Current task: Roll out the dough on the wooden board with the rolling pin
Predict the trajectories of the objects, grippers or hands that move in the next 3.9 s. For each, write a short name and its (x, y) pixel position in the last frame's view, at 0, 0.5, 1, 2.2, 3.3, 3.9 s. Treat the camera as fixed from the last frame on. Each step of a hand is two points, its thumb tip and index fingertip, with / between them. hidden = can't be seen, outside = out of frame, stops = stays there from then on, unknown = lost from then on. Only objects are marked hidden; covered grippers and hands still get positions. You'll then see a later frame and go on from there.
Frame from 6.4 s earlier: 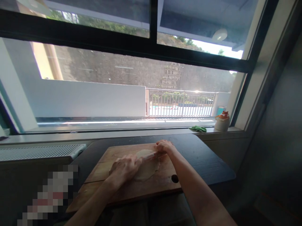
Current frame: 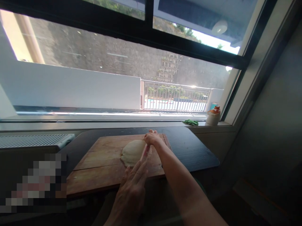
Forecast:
wooden rolling pin: (145, 155) (148, 155) (138, 157) (137, 155) (132, 153) (117, 153)
left hand: (138, 185)/(151, 165) (139, 187)/(151, 169) (131, 172)/(133, 161) (127, 166)/(126, 159) (120, 154)/(119, 158) (91, 153)/(90, 158)
right hand: (143, 138)/(145, 135) (153, 141)/(154, 137) (145, 139)/(146, 135) (149, 141)/(151, 138) (146, 140)/(148, 139) (136, 138)/(138, 134)

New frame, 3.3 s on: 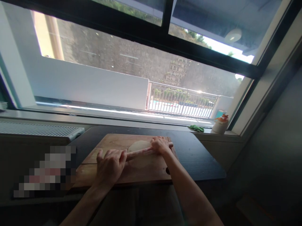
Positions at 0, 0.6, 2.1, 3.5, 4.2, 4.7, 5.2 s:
wooden rolling pin: (137, 153) (122, 151) (124, 154) (121, 155) (116, 157) stops
left hand: (126, 153)/(125, 157) (99, 148)/(97, 154) (101, 150)/(100, 151) (95, 148)/(94, 151) (90, 151)/(87, 153) (91, 152)/(87, 155) (93, 150)/(89, 153)
right hand: (151, 142)/(153, 141) (142, 138)/(144, 135) (143, 135)/(145, 135) (144, 142)/(144, 141) (141, 151)/(142, 147) (144, 152)/(143, 148) (144, 136)/(144, 137)

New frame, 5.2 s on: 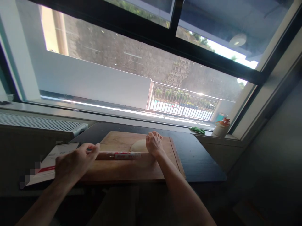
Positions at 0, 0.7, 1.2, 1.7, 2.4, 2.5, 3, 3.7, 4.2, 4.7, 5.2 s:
wooden rolling pin: (121, 156) (121, 157) (121, 158) (120, 161) (120, 165) (120, 165) (124, 160) (145, 157) (141, 161) (141, 162) (142, 157)
left hand: (98, 148)/(93, 150) (98, 148)/(94, 151) (97, 150)/(93, 152) (95, 152)/(92, 152) (99, 155)/(99, 156) (97, 157)/(98, 157) (110, 146)/(112, 147) (144, 135)/(143, 134) (141, 142)/(138, 142) (140, 147)/(137, 141) (144, 142)/(140, 137)
right hand: (147, 136)/(147, 137) (148, 136)/(147, 137) (150, 139)/(148, 137) (148, 150)/(147, 143) (146, 156)/(146, 146) (146, 156)/(145, 146) (145, 153)/(144, 144) (165, 159)/(162, 162) (162, 167)/(160, 171) (159, 169)/(156, 170) (162, 160)/(161, 166)

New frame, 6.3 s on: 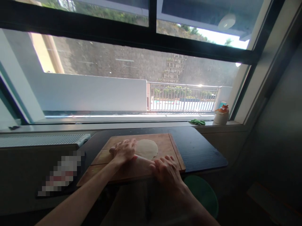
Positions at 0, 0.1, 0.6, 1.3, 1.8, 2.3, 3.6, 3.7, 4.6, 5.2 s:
wooden rolling pin: (140, 159) (140, 159) (149, 158) (149, 160) (142, 164) (150, 161) (144, 166) (142, 166) (142, 165) (146, 163)
left hand: (136, 143)/(135, 141) (131, 140)/(131, 140) (146, 138)/(143, 135) (148, 140)/(145, 136) (140, 146)/(139, 140) (148, 138)/(145, 133) (144, 143)/(142, 137) (142, 143)/(141, 138) (138, 141)/(137, 138) unknown
right hand: (152, 165)/(156, 167) (151, 171)/(153, 167) (159, 170)/(160, 167) (159, 174)/(159, 170) (155, 180)/(154, 173) (165, 167)/(163, 173) (155, 183)/(157, 181) (153, 187)/(156, 182) (157, 180)/(159, 180) (161, 175)/(162, 179)

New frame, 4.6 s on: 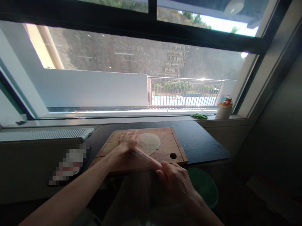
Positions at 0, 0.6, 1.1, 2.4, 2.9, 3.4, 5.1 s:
wooden rolling pin: (145, 158) (148, 155) (150, 150) (146, 152) (146, 148) (146, 151) (143, 143)
right hand: (160, 171)/(162, 171) (164, 167)/(165, 170) (168, 149)/(170, 156) (168, 153)/(167, 147) (165, 140)/(166, 143) (166, 148)/(166, 145) (159, 131)/(161, 135)

